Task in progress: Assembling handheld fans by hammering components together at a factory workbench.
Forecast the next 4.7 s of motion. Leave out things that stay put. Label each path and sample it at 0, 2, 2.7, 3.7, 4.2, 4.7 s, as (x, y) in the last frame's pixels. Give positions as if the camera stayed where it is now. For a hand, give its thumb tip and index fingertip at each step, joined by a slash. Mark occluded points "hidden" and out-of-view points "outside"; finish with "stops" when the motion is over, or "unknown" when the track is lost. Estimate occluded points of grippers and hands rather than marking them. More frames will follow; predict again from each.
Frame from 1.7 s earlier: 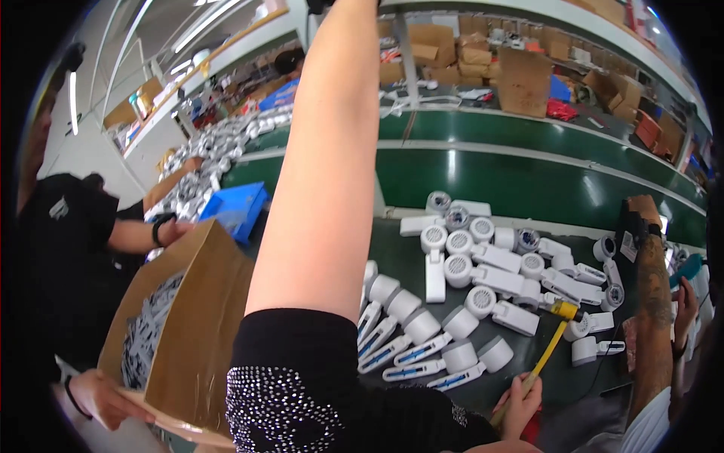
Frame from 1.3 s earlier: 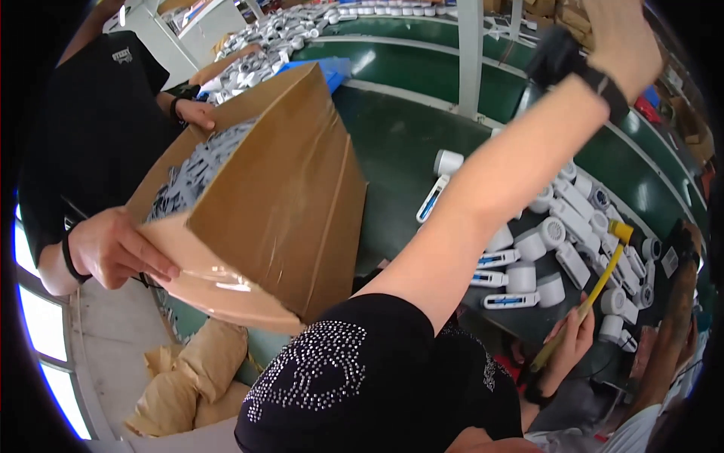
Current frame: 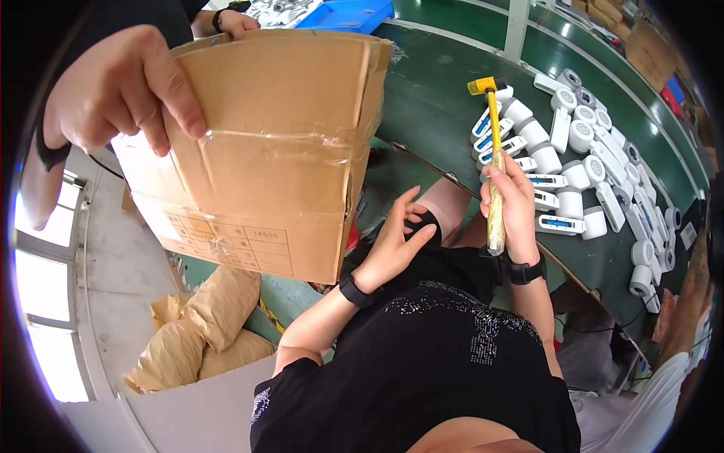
yellow-handled mallet: (497, 159) (492, 158) (482, 126) (437, 185) stops
bunch of grey plastic strips: hidden hidden hidden (365, 32) (391, 25) (409, 31)
left hand: (430, 230)/(413, 187) (354, 195)/(340, 179) (450, 169)/(452, 160) (440, 153)/(446, 154) unknown
right hand: (496, 165)/(487, 153) (487, 158)/(482, 145) (494, 152)/(490, 142) (365, 42)/(333, 28) (394, 33)/(377, 30) (417, 35)/(402, 31)

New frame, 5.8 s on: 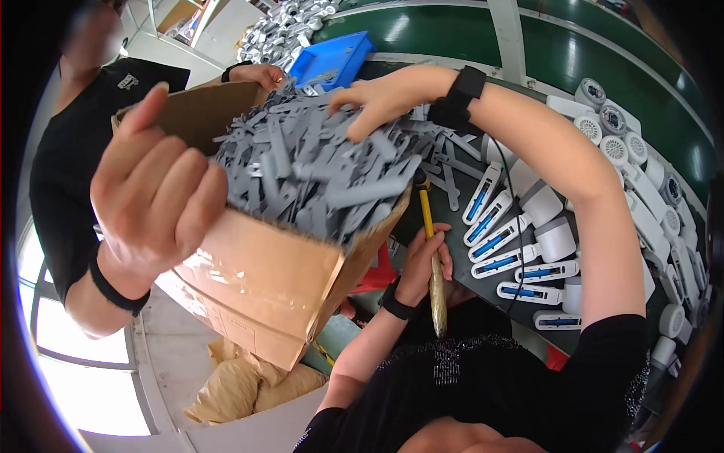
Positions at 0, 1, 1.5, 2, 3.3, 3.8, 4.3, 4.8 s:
yellow-handled mallet: (432, 249) (430, 252) (431, 247) (427, 248) (430, 247) (429, 249) (417, 251) (405, 259)
bunch of grey plastic strips: (339, 147) (350, 128) (393, 100) (425, 113) (427, 123) (425, 119) (445, 117) (423, 125)
left hand: (438, 232)/(447, 227) (437, 230)/(446, 226) (437, 230)/(445, 226) (436, 230)/(444, 226) (437, 230)/(445, 225) (436, 229)/(445, 224) (425, 234)/(433, 230) (411, 236)/(419, 230)
right hand: (353, 143)/(332, 110) (382, 159)/(316, 128) (429, 108)/(412, 93) (451, 118)/(430, 94) (416, 102)/(406, 94) (464, 99)/(442, 83) (444, 174)/(421, 160) (422, 186)/(444, 186)

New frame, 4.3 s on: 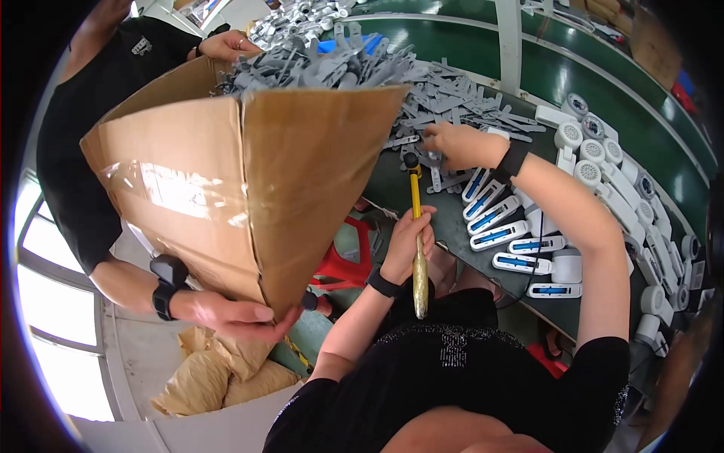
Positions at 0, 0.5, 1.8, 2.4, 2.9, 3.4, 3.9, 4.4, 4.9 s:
yellow-handled mallet: (417, 229) (407, 234) (573, 281) (599, 282) (603, 281) (604, 286) (587, 303) (512, 278) (497, 267)
bunch of grey plastic strips: (450, 113) (431, 118) stops
white handheld fan: (476, 183) (476, 183) (476, 183) (476, 183) (476, 183) (476, 183) (496, 158) (440, 191) (433, 190)
grey plastic cover strip: hidden hidden hidden hidden hidden (456, 140) (445, 167) (431, 199) (427, 192)
left hand: (426, 213)/(433, 210) (415, 211)/(422, 208) (448, 202)/(443, 184) (495, 230)/(486, 182) (513, 222)/(507, 184) (475, 156)/(462, 150) (501, 177)/(482, 167) (431, 207)/(428, 192) (430, 195)/(432, 182)
right hand: (445, 163)/(425, 149) (428, 167)/(446, 171) (548, 306)/(558, 282) (575, 298)/(586, 278) (579, 295)/(593, 278) (578, 300)/(594, 285) (552, 317)/(573, 300) (483, 308)/(504, 283) (470, 302)/(492, 273)

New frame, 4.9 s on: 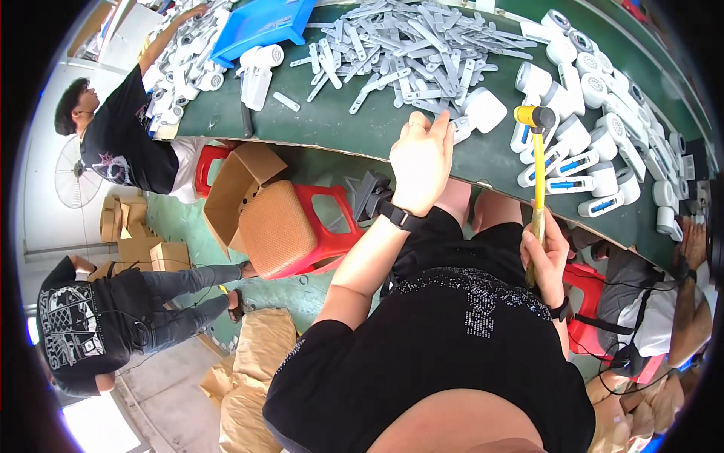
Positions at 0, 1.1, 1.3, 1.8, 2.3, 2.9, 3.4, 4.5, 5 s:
yellow-handled mallet: (540, 193) (521, 154) (515, 161) (516, 172) (525, 166) (499, 182) (470, 188) (507, 182) (484, 183)
white handheld fan: (466, 122) (465, 124) (469, 122) (467, 128) (463, 135) (464, 132) (466, 132) (458, 135) (464, 132)
grey plastic cover strip: (445, 128) (446, 129) (449, 129) (449, 132) (446, 142) (441, 144) (452, 139) (441, 144) (445, 140)
left hand: (450, 130)/(448, 115) (451, 132)/(449, 121) (453, 133)/(450, 123) (454, 135)/(454, 125) (448, 155)/(437, 139) (450, 152)/(440, 136) (439, 158)/(427, 138) stops
right hand: (525, 236)/(534, 199) (534, 208)/(537, 176) (533, 208)/(533, 177) (536, 218)/(536, 185) (534, 229)/(538, 190) (521, 231)/(523, 195) (508, 236)/(505, 199) (516, 234)/(518, 200) (514, 227)/(514, 192)

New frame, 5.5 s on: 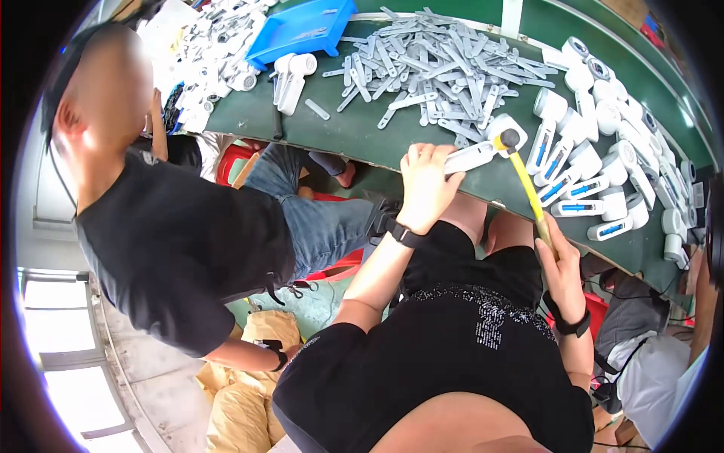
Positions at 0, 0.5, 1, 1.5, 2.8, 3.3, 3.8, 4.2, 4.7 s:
yellow-handled mallet: (531, 196) (568, 201) (577, 203) (590, 213) (561, 205) (538, 198) (537, 184) (542, 178) (522, 194)
white handheld fan: (481, 151) (349, 109) (309, 95) stops
white handheld fan: (544, 131) (544, 131) (544, 131) (543, 124) (501, 144) (502, 147) (500, 146) stops
grey plastic cover strip: (468, 157) (345, 123) (307, 107) stops
grey plastic cover strip: hidden hidden (393, 89) hidden (488, 141) (489, 146) (482, 145) (480, 145) (472, 155)
left hand: (463, 171)/(455, 152) (344, 138)/(335, 119) (410, 105)/(405, 92) (548, 147)/(526, 123) (478, 144)/(476, 128) (479, 149)/(479, 136) (480, 148)/(480, 137) (480, 148)/(480, 138) (469, 166)/(462, 149)
right hand: (541, 246)/(546, 215) (557, 255)/(568, 224) (564, 255)/(576, 227) (573, 261)/(586, 235) (554, 261)/(564, 230) (546, 249)/(552, 217) (553, 232)/(556, 199) (555, 230)/(556, 198) (545, 247)/(547, 216)

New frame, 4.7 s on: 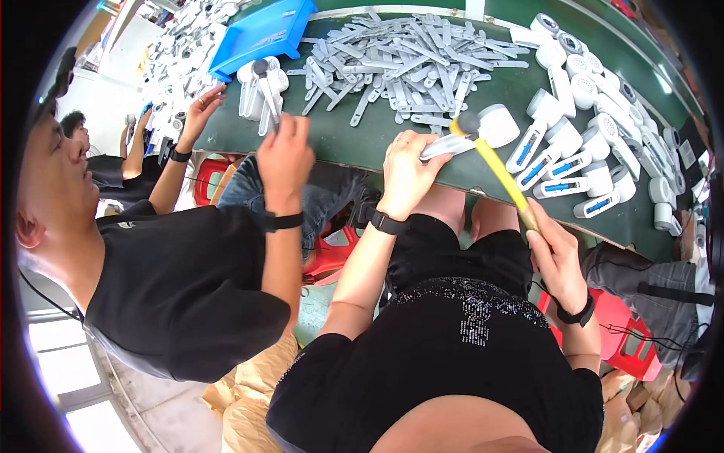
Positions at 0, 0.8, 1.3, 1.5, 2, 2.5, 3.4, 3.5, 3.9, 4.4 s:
yellow-handled mallet: (503, 181) (487, 179) (478, 186) (492, 180) (503, 181) (560, 185) (559, 192) (563, 190) (579, 196) hidden
white handheld fan: (472, 136) (469, 137) (469, 136) (466, 137) (468, 136) (351, 119) (308, 112) stops
white handheld fan: (534, 133) (534, 133) (534, 133) (534, 133) (534, 133) (534, 133) (534, 133) (534, 133) (535, 128) (499, 135)
grey plastic cover strip: (447, 146) (444, 147) (453, 143) (444, 146) (451, 143) (348, 133) (307, 129) stops
grey plastic cover strip: hidden hidden hidden hidden hidden hidden (355, 115) (354, 107) (409, 118) (473, 138)
left hand: (445, 157)/(436, 140) (443, 161)/(430, 145) (443, 162)/(428, 148) (443, 163)/(431, 146) (450, 153)/(446, 125) (353, 148)/(340, 127) (356, 119)/(347, 116) (368, 107)/(362, 105) (531, 146)/(520, 129) (479, 147)/(477, 127)
right hand: (532, 234)/(532, 201) (511, 232)/(508, 200) (507, 234)/(503, 202) (515, 236)/(514, 205) (525, 235)/(525, 203) (556, 244)/(560, 215) (557, 247)/(564, 217) (560, 247)/(567, 218) (570, 250)/(578, 222) unknown

